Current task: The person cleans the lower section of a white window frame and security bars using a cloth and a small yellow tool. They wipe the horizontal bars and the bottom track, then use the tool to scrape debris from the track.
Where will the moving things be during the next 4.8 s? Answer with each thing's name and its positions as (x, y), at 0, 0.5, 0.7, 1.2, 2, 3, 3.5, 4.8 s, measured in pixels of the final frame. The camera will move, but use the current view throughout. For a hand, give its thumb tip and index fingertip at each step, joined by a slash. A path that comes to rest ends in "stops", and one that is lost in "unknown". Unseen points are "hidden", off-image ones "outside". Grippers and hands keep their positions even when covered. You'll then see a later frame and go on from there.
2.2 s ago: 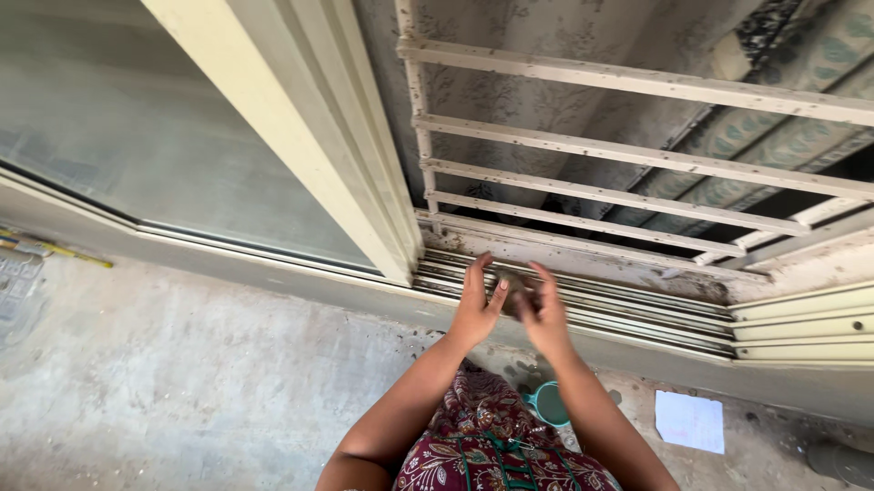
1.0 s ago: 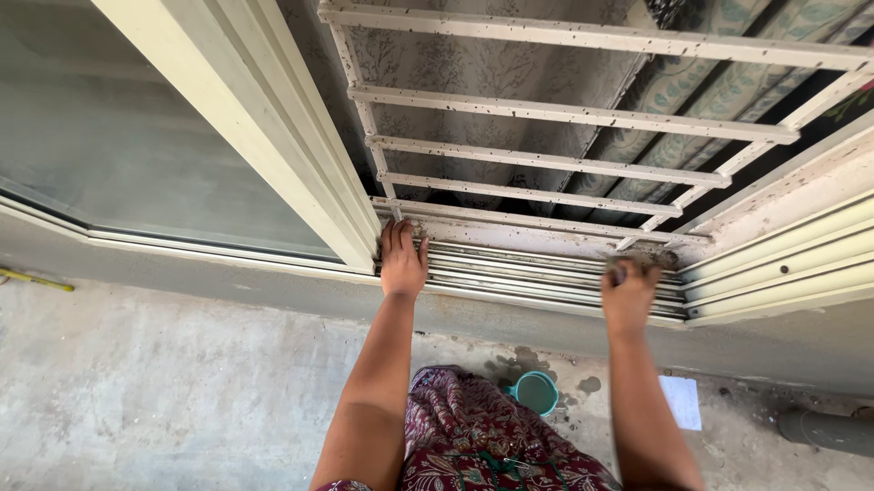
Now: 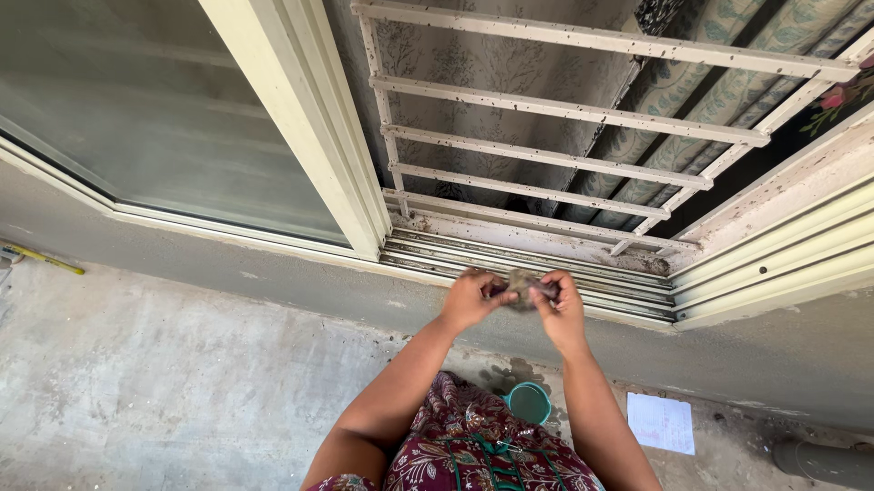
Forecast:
dirty grey-purple cloth: (524, 288) (539, 296) (545, 278) (460, 269) (570, 282) (541, 261) (514, 258) (522, 256)
left hand: (512, 304)/(502, 290) (523, 300)/(520, 292) (479, 265)/(477, 248) (428, 235)/(418, 217) (501, 274)/(500, 252) (453, 235)/(451, 223) (450, 237)/(447, 225) (436, 242)/(429, 233)
right hand: (531, 291)/(540, 281) (558, 276)/(563, 248) (561, 258)/(579, 232) (452, 264)/(468, 248) (587, 269)/(579, 257) (544, 273)/(535, 255) (520, 257)/(514, 250) (529, 263)/(520, 255)

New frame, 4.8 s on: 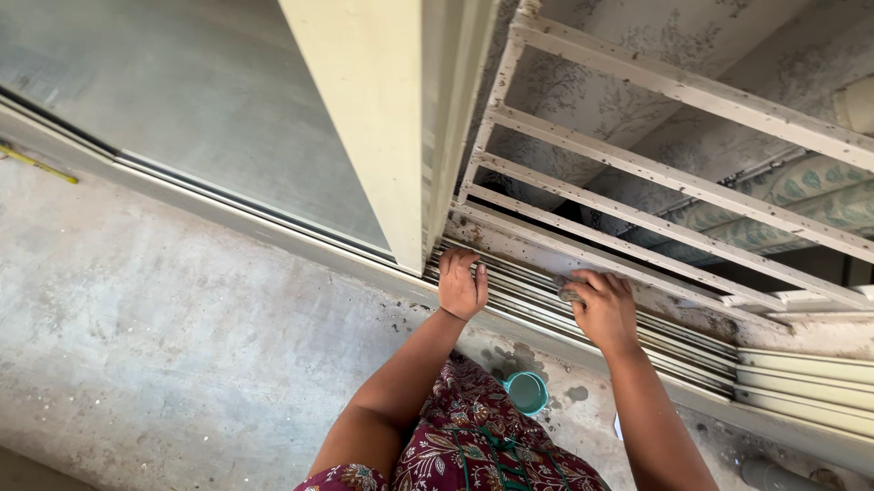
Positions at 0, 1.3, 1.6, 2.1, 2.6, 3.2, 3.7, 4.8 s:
dirty grey-purple cloth: (571, 291) (574, 300) (564, 293) (458, 241) (506, 261) (443, 234) (589, 289) (714, 329)
left hand: (480, 265)/(475, 255) (488, 262)/(487, 254) (485, 264)/(482, 252) (468, 270)/(460, 251) (461, 267)/(455, 254) (464, 278)/(456, 261) (532, 292)/(532, 275) (548, 265)/(537, 249)
right hand: (578, 299)/(570, 290) (584, 299)/(568, 297) (576, 295)/(560, 284) (458, 251)/(458, 242) (505, 278)/(507, 260) (443, 257)/(438, 244) (597, 302)/(582, 290) (689, 338)/(687, 335)

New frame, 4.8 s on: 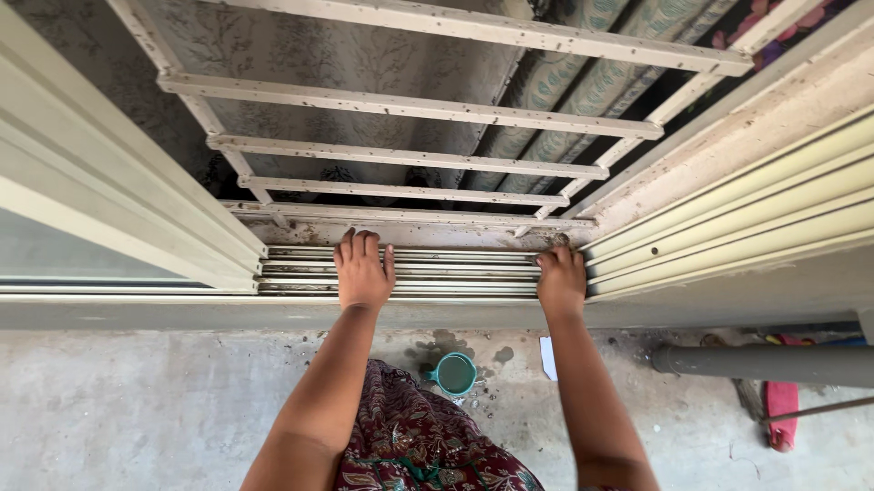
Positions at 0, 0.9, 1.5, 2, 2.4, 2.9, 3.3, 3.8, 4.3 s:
dirty grey-purple cloth: (557, 247) (560, 243) (456, 258) (365, 252) (279, 258) (271, 381) (401, 286) (509, 279) (518, 277)
left hand: (388, 247)/(375, 237) (391, 251)/(378, 241) (380, 262)/(366, 244) (355, 270)/(336, 249) (290, 330)/(268, 323) (118, 384)/(81, 424) (358, 283)/(346, 270) (386, 257)/(370, 243) (388, 256)/(371, 242)
right hand: (542, 263)/(540, 261) (555, 266)/(555, 256) (453, 275)/(450, 263) (363, 267)/(365, 257) (286, 263)/(271, 255) (254, 368)/(236, 365) (397, 289)/(403, 266) (510, 284)/(506, 268) (525, 287)/(515, 267)

